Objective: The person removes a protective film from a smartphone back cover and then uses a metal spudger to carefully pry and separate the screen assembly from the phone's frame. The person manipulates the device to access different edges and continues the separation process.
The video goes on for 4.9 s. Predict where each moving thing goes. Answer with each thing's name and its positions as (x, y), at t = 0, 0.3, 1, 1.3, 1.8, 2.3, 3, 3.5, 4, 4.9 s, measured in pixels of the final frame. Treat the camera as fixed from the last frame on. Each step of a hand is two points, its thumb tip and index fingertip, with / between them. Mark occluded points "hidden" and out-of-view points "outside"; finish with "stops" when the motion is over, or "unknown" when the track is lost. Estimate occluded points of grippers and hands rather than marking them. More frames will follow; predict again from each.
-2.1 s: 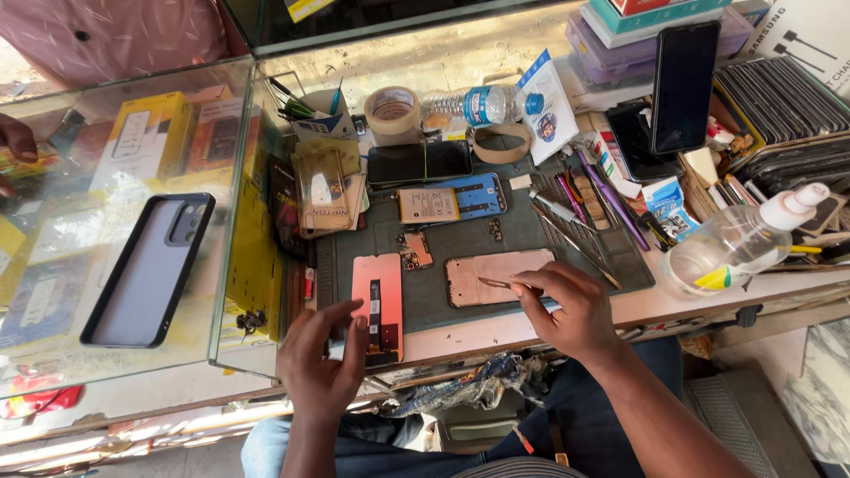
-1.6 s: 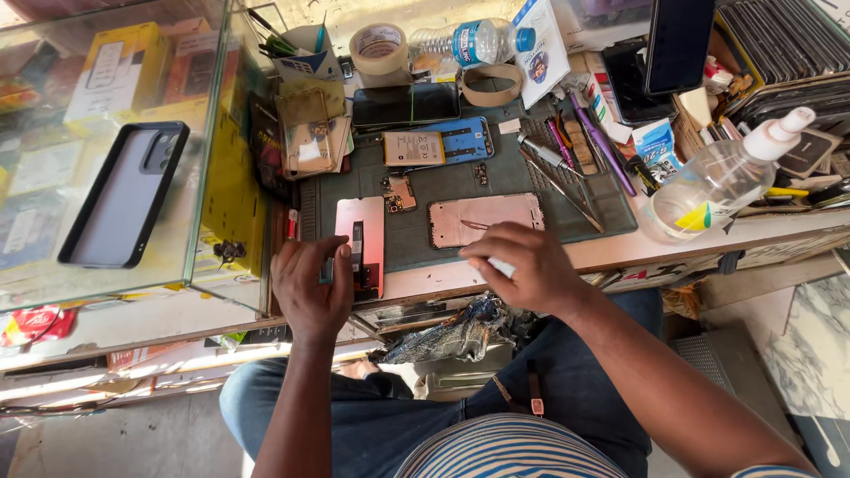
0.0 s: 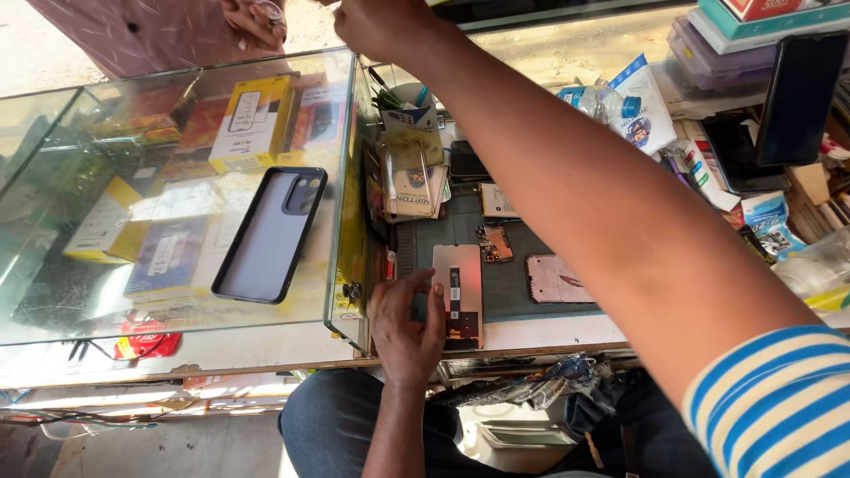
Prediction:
small thin metal prying blade: (571, 280) (571, 280) (571, 280) (571, 280) (571, 280) (561, 273) (552, 270) (561, 274) (555, 275) hidden
left hand: (435, 287)/(430, 274) (430, 280)/(425, 267) (428, 285)/(424, 273) (426, 284)/(420, 274) (450, 278)/(443, 269) (511, 282)/(507, 239) (464, 273)/(427, 232) (480, 313)/(428, 231) (475, 307)/(424, 231) (532, 327)/(503, 272)

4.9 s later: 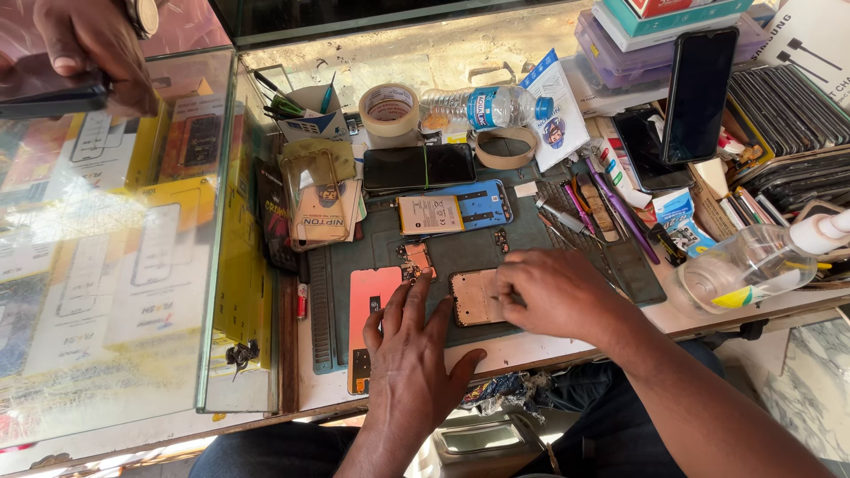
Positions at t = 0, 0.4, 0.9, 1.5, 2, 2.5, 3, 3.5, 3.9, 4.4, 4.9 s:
phone display panel with shiny back and flex cable: (368, 323) (368, 323) (368, 323) (368, 323) (368, 323) (368, 323) (375, 334) (352, 388) (477, 370) (520, 307) (512, 288)
phone frame with pale metal plate and black rim: (486, 296) (486, 296) (520, 282) (438, 236) (412, 225) (419, 237) stops
left hand: (477, 356)/(444, 298) (480, 350)/(444, 301) (501, 357)/(449, 296) (423, 304)/(368, 246) (402, 294)/(351, 243) (410, 330)/(339, 288) (409, 384)/(346, 318) (381, 436)/(307, 351) (452, 450)/(441, 335) (476, 372)/(494, 263) (468, 357)/(474, 259)
right hand: (512, 302)/(515, 296) (589, 263)/(569, 258) (565, 298)/(580, 268) (493, 273)/(505, 225) (457, 249)/(473, 208) (481, 276)/(486, 241) (460, 346)/(455, 319) (468, 364)/(462, 343) (558, 339)/(556, 302) (585, 292)/(581, 252) (570, 297)/(563, 274)

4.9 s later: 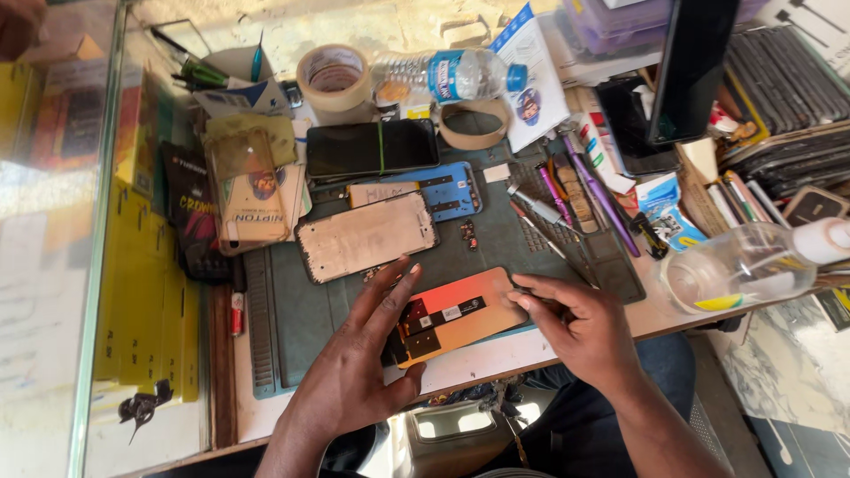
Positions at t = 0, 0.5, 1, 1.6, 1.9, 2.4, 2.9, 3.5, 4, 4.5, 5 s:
phone display panel with shiny back and flex cable: (454, 315) (441, 306) (445, 300) (445, 301) (444, 300) (440, 295) (438, 295) (448, 306) stops
small thin metal prying blade: (519, 289) (512, 299) (525, 297) (531, 303) (532, 303) (533, 308) stops
left hand: (409, 378)/(417, 265) (411, 371)/(410, 264) (419, 362)/(415, 266) (427, 358)/(416, 282) (426, 347)/(410, 287) (423, 332)/(403, 282) (423, 334)/(400, 275) (425, 361)/(421, 301) (428, 369)/(423, 304) stops
right hand: (528, 303)/(521, 276) (531, 310)/(515, 286) (538, 316)/(530, 292) (545, 318)/(540, 296) (551, 318)/(542, 295) (542, 309)/(527, 296) (546, 302)/(532, 295) (552, 314)/(542, 299) stops

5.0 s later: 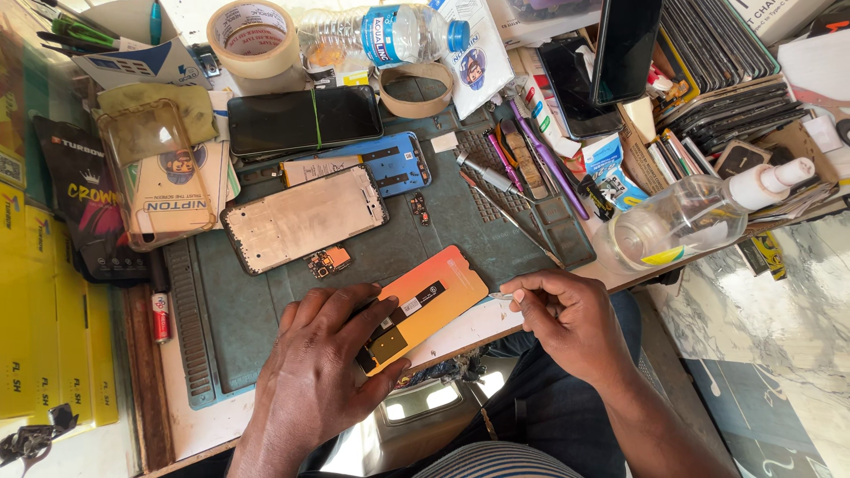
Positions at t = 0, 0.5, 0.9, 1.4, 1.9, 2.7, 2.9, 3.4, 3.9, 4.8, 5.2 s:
small thin metal prying blade: (501, 296) (498, 299) (503, 295) (499, 299) (502, 295) (486, 306) (491, 303) (483, 309) (487, 305) (484, 308) (474, 312)
right hand: (519, 298)/(508, 289) (516, 301)/(505, 292) (520, 298)/(508, 288) (518, 300)/(505, 292) (521, 297)/(508, 288) (506, 306)/(492, 298) (509, 303)/(495, 294) (501, 309)/(487, 302) (507, 307)/(491, 298) (502, 308)/(488, 300) (494, 312)/(481, 303)

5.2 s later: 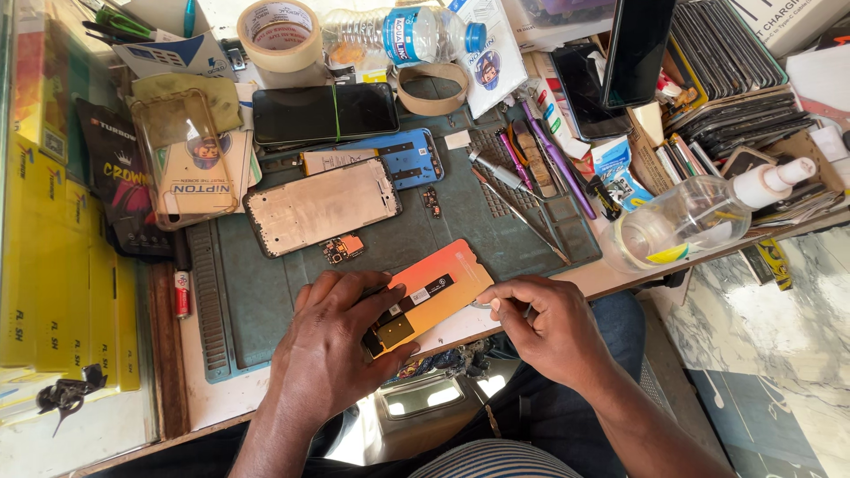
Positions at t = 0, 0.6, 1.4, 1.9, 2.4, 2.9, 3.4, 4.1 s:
small thin metal prying blade: (481, 305) (489, 304) (513, 326) (481, 315) (471, 315) (466, 318) (475, 312) (486, 305)
left hand: (411, 352)/(396, 296) (413, 354)/(397, 295) (410, 350)/(395, 290) (393, 372)/(397, 286) (377, 375)/(388, 292) (378, 375)/(390, 290) (378, 375)/(390, 290) (380, 382)/(389, 294)
right hand: (501, 306)/(488, 297) (510, 304)/(496, 296) (528, 331)/(515, 318) (501, 318)/(486, 305) (488, 317)/(475, 309) (485, 318)/(468, 310) (492, 314)/(479, 305) (508, 312)/(497, 295)

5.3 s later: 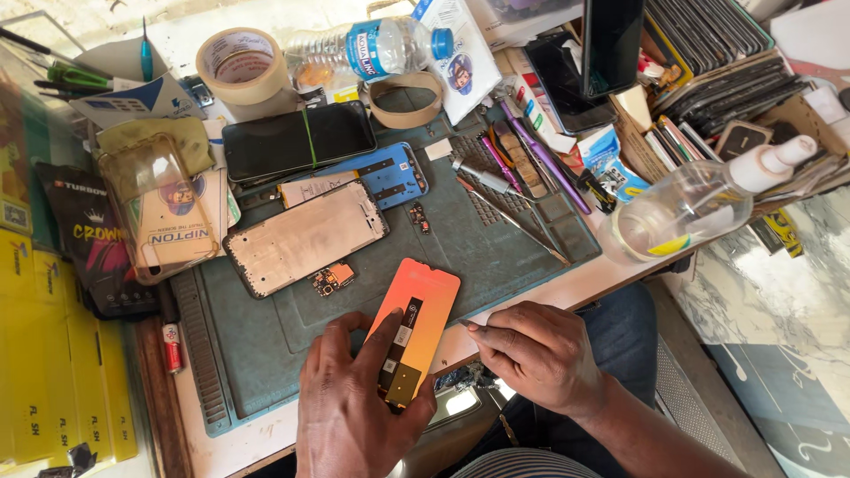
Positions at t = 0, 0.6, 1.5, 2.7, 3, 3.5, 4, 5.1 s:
phone display panel with shiny back and flex cable: (409, 329) (406, 327) (437, 368) (417, 396) (403, 381) (404, 359) (410, 343) (407, 344)
small thin metal prying blade: (469, 324) (470, 317) hidden hidden (501, 290) (471, 299) (447, 298) (438, 300)
left hand: (426, 388)/(396, 307) (429, 380)/(380, 294) (450, 389)/(331, 297) (410, 370)/(404, 339) (394, 371)/(383, 322) (413, 346)/(422, 294) (431, 361)/(406, 286) (430, 368)/(404, 294)
right hand: (474, 337)/(478, 329) (482, 329)/(485, 320) (477, 360)/(468, 342) (500, 337)/(479, 317) (513, 305)/(500, 283) (485, 296)/(471, 291) (461, 295)/(453, 293) (453, 296)/(445, 294)

